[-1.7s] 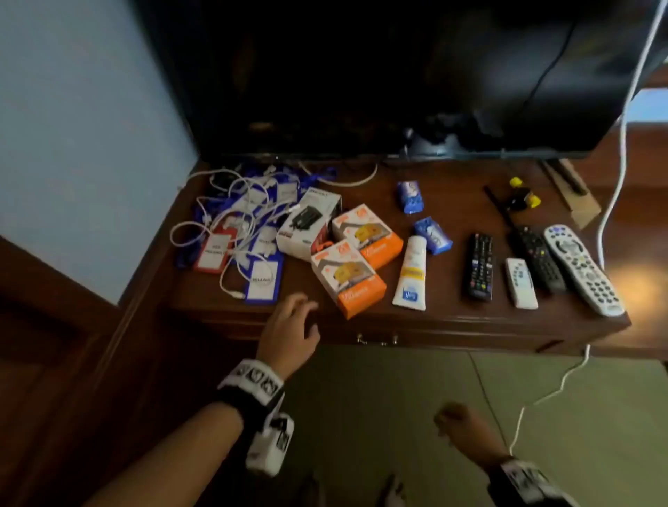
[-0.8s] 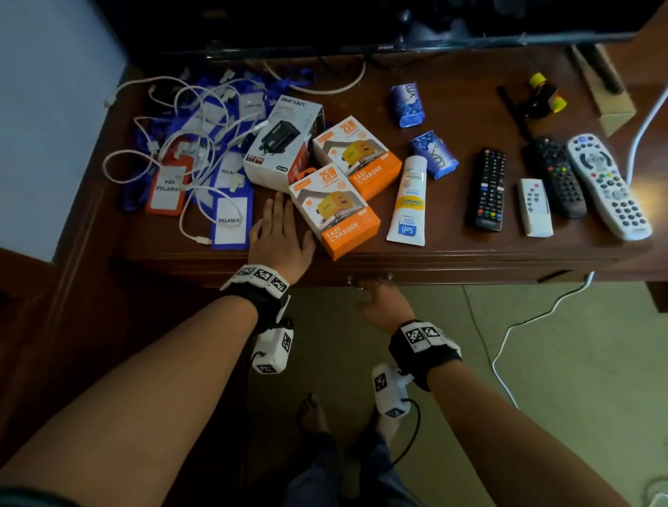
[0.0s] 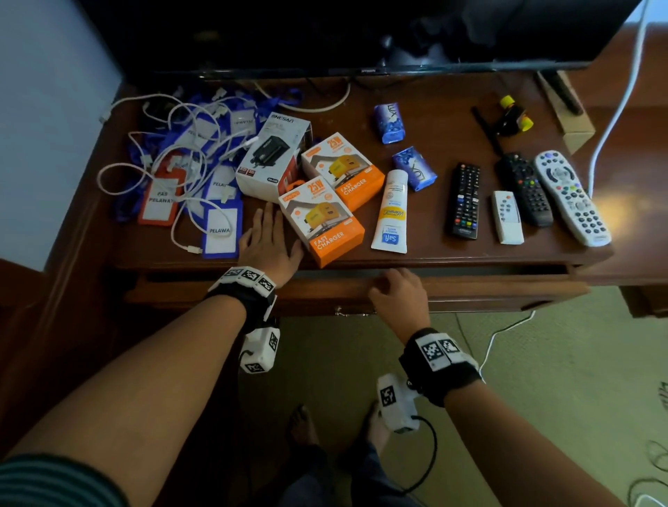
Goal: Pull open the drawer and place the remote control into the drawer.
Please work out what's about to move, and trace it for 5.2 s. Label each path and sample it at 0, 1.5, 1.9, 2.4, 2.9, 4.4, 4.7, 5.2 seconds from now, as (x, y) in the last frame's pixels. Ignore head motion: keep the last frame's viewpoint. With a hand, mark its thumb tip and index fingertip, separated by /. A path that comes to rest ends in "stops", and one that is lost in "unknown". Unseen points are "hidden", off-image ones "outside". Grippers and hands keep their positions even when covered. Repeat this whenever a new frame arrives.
wooden drawer: (355, 293) (339, 366) stops
large white remote: (572, 198) (572, 198) (572, 198) (572, 198) (570, 193) (533, 359) (517, 365) (532, 368)
rounded black remote: (526, 188) (526, 188) (526, 188) (526, 188) (534, 183) (483, 358) (474, 368) (476, 368)
left hand: (298, 239)/(275, 208) (298, 245)/(275, 213) (329, 274)/(331, 271) (513, 257)/(524, 257) (555, 216)/(545, 183) (495, 376)/(472, 359) (485, 390)/(450, 365) (487, 389)/(448, 360)
right hand: (373, 290)/(381, 280) (398, 427)/(406, 445) (475, 362)/(474, 376) (601, 259)/(593, 256) (564, 243)/(569, 210) (515, 361)/(526, 357) (499, 377)/(518, 357) (519, 374)/(531, 325)

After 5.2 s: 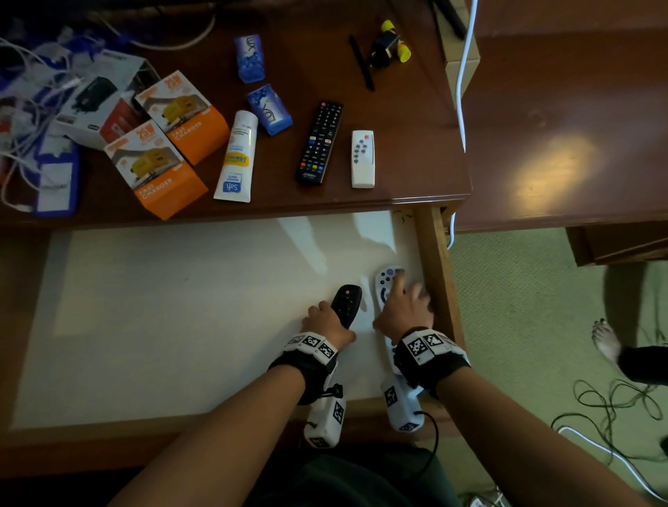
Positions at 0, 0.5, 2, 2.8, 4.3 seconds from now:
large white remote: (391, 314) (402, 322) (432, 352) (430, 328) (430, 328)
rounded black remote: (341, 317) (351, 321) (396, 351) (391, 341) (391, 341)
slim black remote: (319, 142) (319, 142) (319, 142) (322, 142) (332, 326)
left hand: (353, 336)/(325, 311) (360, 337)/(334, 312) (387, 335)/(369, 290) (339, 176)/(325, 148) (338, 339)/(315, 322)
right hand: (383, 320)/(401, 273) (383, 320)/(380, 293) (390, 291)/(397, 283) (358, 212)/(355, 176) (356, 335)/(355, 331)

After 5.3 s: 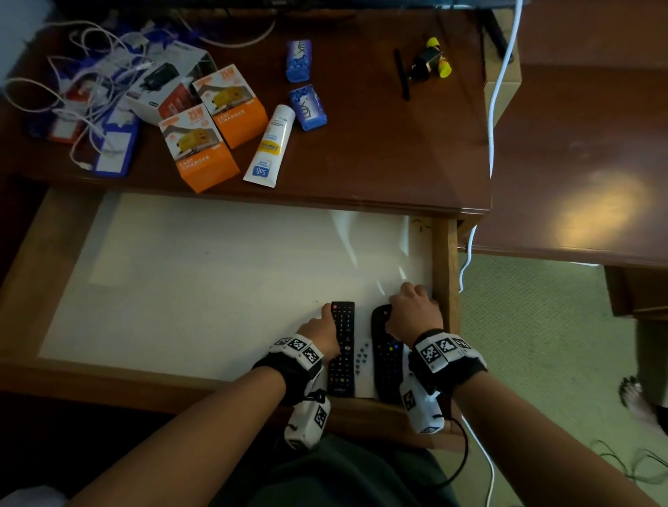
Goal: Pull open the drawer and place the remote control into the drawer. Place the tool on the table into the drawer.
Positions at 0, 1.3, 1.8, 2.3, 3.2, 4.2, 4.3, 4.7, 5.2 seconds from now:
left hand: (333, 348)/(327, 302) (348, 351)/(347, 296) (340, 354)/(334, 294) (342, 355)/(340, 299) (360, 359)/(367, 325) (409, 127)/(402, 101) (406, 117)/(399, 93) (419, 95)/(403, 64) (427, 69)/(418, 56)
right hand: (394, 318)/(394, 307) (393, 333)/(392, 304) (362, 349)/(363, 338) (366, 339)/(366, 335) (401, 347)/(411, 325) (462, 128)/(465, 127) (458, 105)/(463, 102) (433, 77)/(435, 35) (444, 67)/(439, 56)

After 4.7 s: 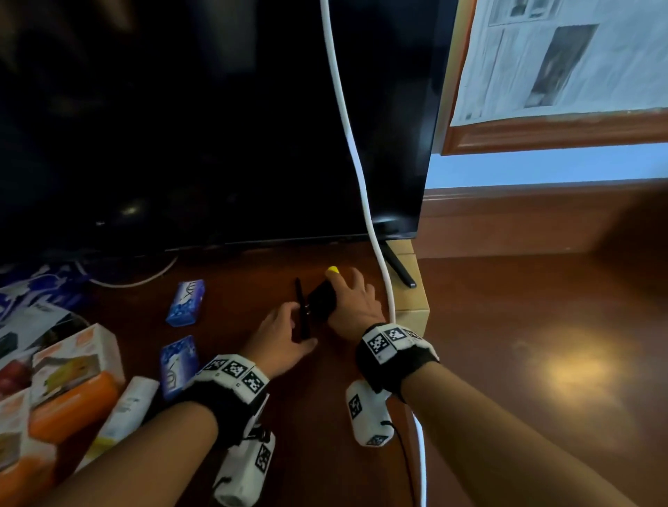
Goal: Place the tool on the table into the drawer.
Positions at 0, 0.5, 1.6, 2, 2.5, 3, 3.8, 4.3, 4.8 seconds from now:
black plug adapter: (320, 300) (326, 297) (233, 414) outside outside outside outside outside outside
black pen: (301, 305) hidden (303, 352) (307, 441) outside outside outside outside outside
yellow glue stick: (336, 278) (344, 279) (325, 344) (331, 436) outside outside outside stops
left hand: (316, 337)/(298, 301) (326, 304)/(316, 287) (243, 419)/(226, 410) outside outside outside outside outside outside
right hand: (329, 317)/(326, 273) (343, 300)/(339, 285) (312, 375)/(319, 356) (310, 488)/(324, 459) outside outside outside outside outside

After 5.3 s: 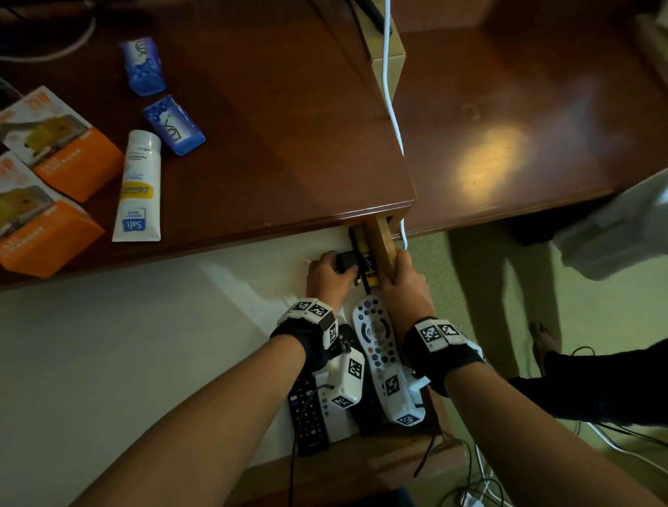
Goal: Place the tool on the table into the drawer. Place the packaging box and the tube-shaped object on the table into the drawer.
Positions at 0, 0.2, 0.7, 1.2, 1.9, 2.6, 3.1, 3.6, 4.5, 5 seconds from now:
blue Lux soap bar: (173, 124) (173, 124) (173, 124) (173, 124) (179, 127) (235, 204) (157, 379) (211, 431) (256, 387) (249, 382)
blue Lux soap bar: (143, 66) (143, 66) (143, 66) (143, 66) (148, 69) (250, 147) (251, 372) (263, 434) (261, 445) (268, 433)
left hand: (359, 266)/(340, 257) (353, 274)/(333, 260) (233, 293)/(236, 293) (151, 150)/(151, 144) (188, 146)/(173, 116) (247, 224)/(221, 186) (175, 407)/(157, 352) (216, 453)/(211, 388) (263, 402)/(260, 357) (265, 424)/(240, 378)
right hand: (386, 276)/(388, 264) (385, 276)/(386, 266) (325, 300)/(336, 256) (216, 141)/(225, 134) (146, 78)/(132, 68) (245, 173)/(240, 161) (232, 378)/(257, 336) (242, 438)/(266, 399) (280, 420)/(286, 409) (273, 389)/(271, 382)

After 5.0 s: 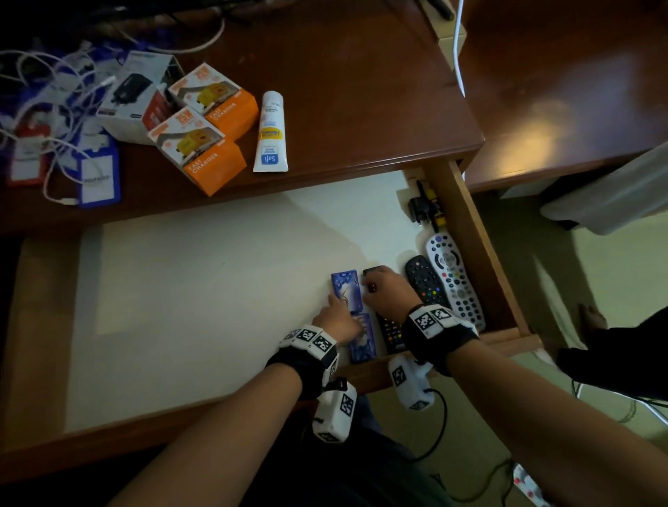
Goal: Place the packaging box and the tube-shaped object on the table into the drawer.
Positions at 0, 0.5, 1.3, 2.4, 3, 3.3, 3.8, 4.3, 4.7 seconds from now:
white Safi tube: (271, 133) (271, 133) (271, 133) (307, 147) (355, 279) (341, 307) (325, 307) (330, 327) (330, 327)
orange charger box: (213, 99) (213, 99) (213, 99) (220, 44) (252, 248) (274, 310) (268, 323) (269, 330) (283, 334)
left hand: (359, 328)/(332, 298) (367, 340)/(353, 314) (249, 170)/(250, 165) (253, 72)/(199, 12) (277, 271)/(229, 223) (295, 328)/(253, 283) (284, 364)/(260, 293) (271, 361)/(251, 296) (282, 353)/(268, 299)
right hand: (368, 295)/(364, 293) (368, 286)/(350, 270) (291, 160)/(294, 170) (295, 168)/(318, 143) (343, 267)/(346, 274) (322, 293)/(335, 288) (310, 305)/(322, 277) (317, 303)/(313, 273) (325, 309)/(321, 285)

